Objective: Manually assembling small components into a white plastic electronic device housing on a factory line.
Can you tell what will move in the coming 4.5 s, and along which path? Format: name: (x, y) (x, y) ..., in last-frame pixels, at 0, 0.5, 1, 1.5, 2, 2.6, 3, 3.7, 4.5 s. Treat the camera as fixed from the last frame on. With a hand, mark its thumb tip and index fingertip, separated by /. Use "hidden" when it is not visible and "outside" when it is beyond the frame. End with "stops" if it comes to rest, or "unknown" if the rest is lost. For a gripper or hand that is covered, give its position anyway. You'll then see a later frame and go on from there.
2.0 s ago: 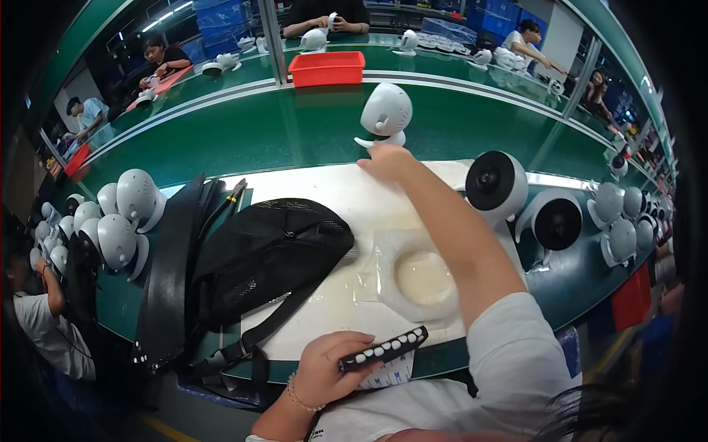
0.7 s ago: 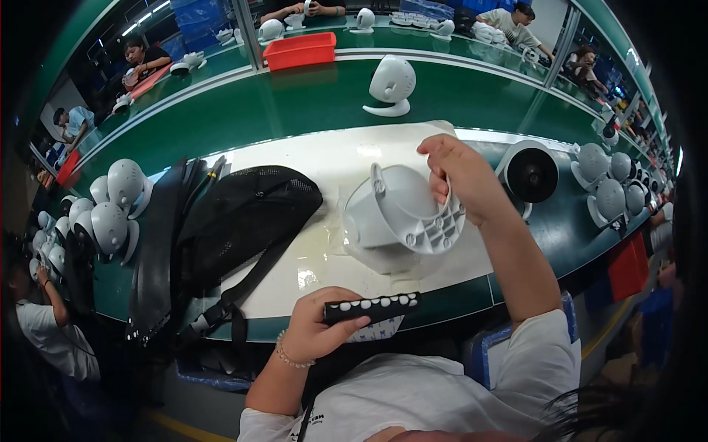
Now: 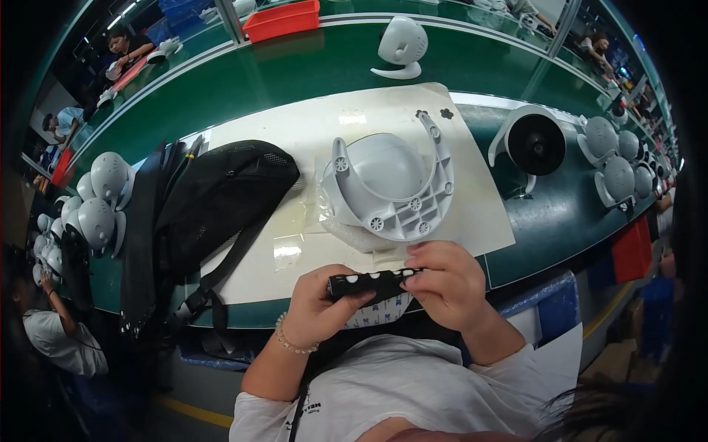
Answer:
black adhesive pad sheet: (374, 287) (369, 289) (361, 295) (390, 289) (403, 292) (406, 295) (404, 288) (412, 285) (393, 283)
left hand: (369, 294)/(362, 288) (367, 297)/(364, 289) (368, 302)/(369, 291) (382, 304)/(382, 284) (370, 305)/(395, 275) (376, 307)/(396, 281) (380, 301)/(392, 276) (386, 300)/(396, 275) (380, 289)/(384, 269)
right hand: (402, 287)/(412, 274) (397, 298)/(398, 294) (387, 294)/(383, 285) (438, 281)/(448, 269) (441, 134)/(436, 75) (427, 142)/(413, 91) (438, 119)/(433, 109) (365, 190)/(349, 171) (399, 239)/(389, 206)

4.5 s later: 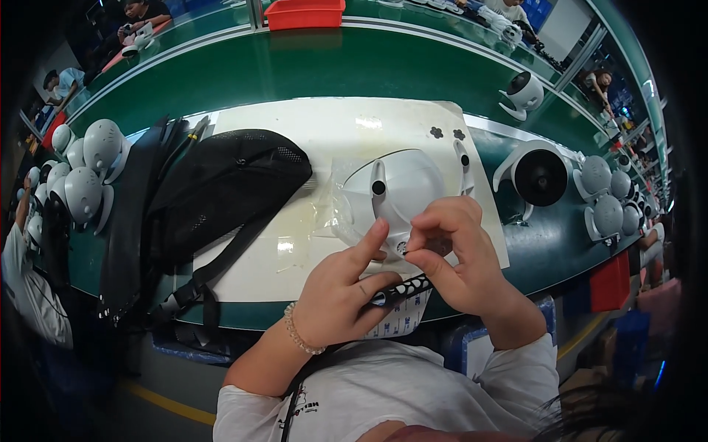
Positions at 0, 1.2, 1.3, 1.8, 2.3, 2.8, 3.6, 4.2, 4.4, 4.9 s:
black adhesive pad sheet: (400, 295) (382, 314) (395, 294) (394, 295) (400, 286) (397, 285) stops
left hand: (386, 300)/(395, 281) (376, 296)/(384, 279) (377, 297)/(383, 280) (382, 296)/(381, 285) (384, 293)/(374, 283) (383, 292)/(372, 282) (378, 290)/(367, 280) stops
right hand: (417, 254)/(417, 222) (399, 319)/(404, 307) (401, 317)/(412, 311) (419, 305)/(449, 314) (451, 252)/(486, 219) (442, 258)/(452, 246) (469, 225)/(498, 185) (464, 249)/(480, 227) (451, 251)/(459, 241) (436, 258)/(439, 251)

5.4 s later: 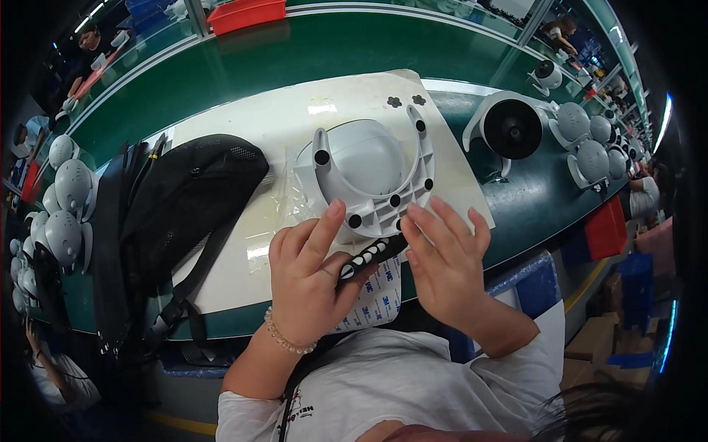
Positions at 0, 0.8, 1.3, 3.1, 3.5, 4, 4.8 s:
black adhesive pad sheet: (373, 261) (376, 276) (375, 305) (370, 278) (401, 315) (318, 254) (359, 291)
white round device housing: (366, 171) (366, 159) (386, 27) (471, 8) stops
white round device housing: (508, 127) (508, 127) (508, 127) (470, 122) (415, 206) (348, 181) (356, 184)
left hand: (361, 271)/(345, 259) (358, 289)/(347, 271) (346, 314)/(350, 298) (359, 290)/(354, 272) (383, 317)/(373, 299) (288, 252)/(284, 194) (352, 313)/(337, 298)
right hand: (412, 253)/(406, 224) (422, 135)/(402, 137) (364, 62)/(372, 62) (509, 110)/(481, 107) (464, 138)/(424, 151) (392, 161)/(385, 175) (388, 306)/(400, 267)

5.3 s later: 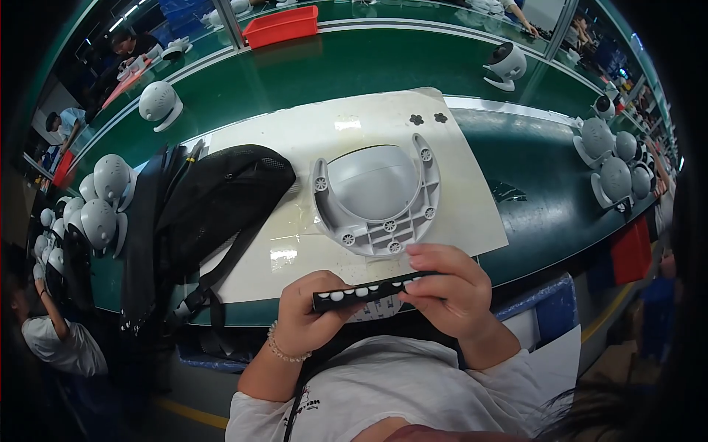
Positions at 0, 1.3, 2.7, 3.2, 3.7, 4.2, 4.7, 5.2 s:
black adhesive pad sheet: (371, 294) (368, 289) (377, 284) (380, 283) (380, 284) (379, 281) (375, 283) (372, 286)
left hand: (358, 306)/(350, 299) (363, 308)/(346, 301) (351, 295)/(356, 275) (357, 296)/(362, 275) (360, 295)/(364, 273) (368, 290)/(362, 272) (359, 288)/(360, 272) (366, 294)/(353, 278)
right hand: (400, 297)/(408, 279) (408, 325)/(418, 322) (446, 180)/(460, 111) (351, 189)/(335, 128) (369, 214)/(324, 179) (376, 243)/(373, 235) (382, 249)/(372, 233) (394, 282)/(387, 262)

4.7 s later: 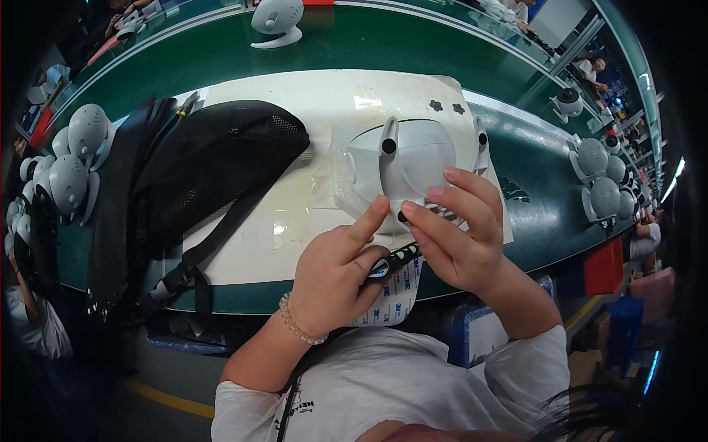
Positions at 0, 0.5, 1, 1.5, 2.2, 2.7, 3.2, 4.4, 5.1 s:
left hand: (375, 272)/(380, 255) (385, 280)/(376, 262) (371, 282)/(377, 268) (371, 284)/(374, 270) (366, 290)/(378, 271) (379, 278)/(372, 262) (384, 273)/(372, 263) (376, 273)/(366, 261) (372, 278)/(363, 262)
right hand: (415, 233)/(412, 214) (430, 268)/(429, 247) (414, 291)/(416, 287) (401, 307)/(405, 310) (426, 301)/(445, 307) (447, 219)/(469, 191) (447, 256)/(455, 238) (480, 210)/(494, 180) (495, 212)/(504, 175)

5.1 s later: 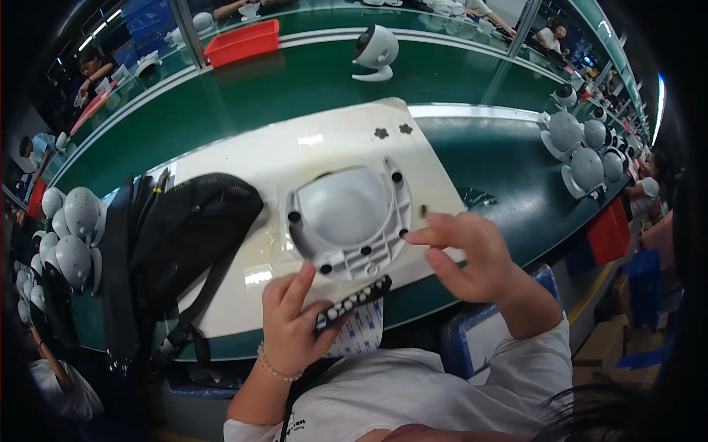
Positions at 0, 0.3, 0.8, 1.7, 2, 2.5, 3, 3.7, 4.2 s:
black adhesive pad sheet: (354, 306) (358, 321) (359, 335) (355, 305) (356, 300) (360, 302) (356, 321) (362, 329) (362, 324)
white round device housing: (347, 218) (347, 218) (347, 218) (347, 218) (347, 218) (347, 218) (378, 169) (409, 70) (409, 70)
white round device housing: (376, 51) (376, 51) (409, 45) (487, 142) (487, 142) (487, 142) (487, 142) (487, 142) (494, 138)
left hand: (341, 316)/(326, 305) (341, 332)/(332, 317) (338, 349)/(336, 324) (345, 315)/(333, 302) (347, 311)/(332, 302) (352, 313)/(336, 306) (345, 331)/(332, 319) (342, 343)/(343, 323) (345, 334)/(344, 321)
right hand: (440, 238)/(434, 203) (397, 108)/(384, 94) (406, 85)/(396, 75) (384, 271)/(388, 263) (386, 274)/(383, 262) (386, 258)/(411, 217) (403, 144)/(395, 146) (414, 173)/(412, 158) (483, 171)/(484, 167)

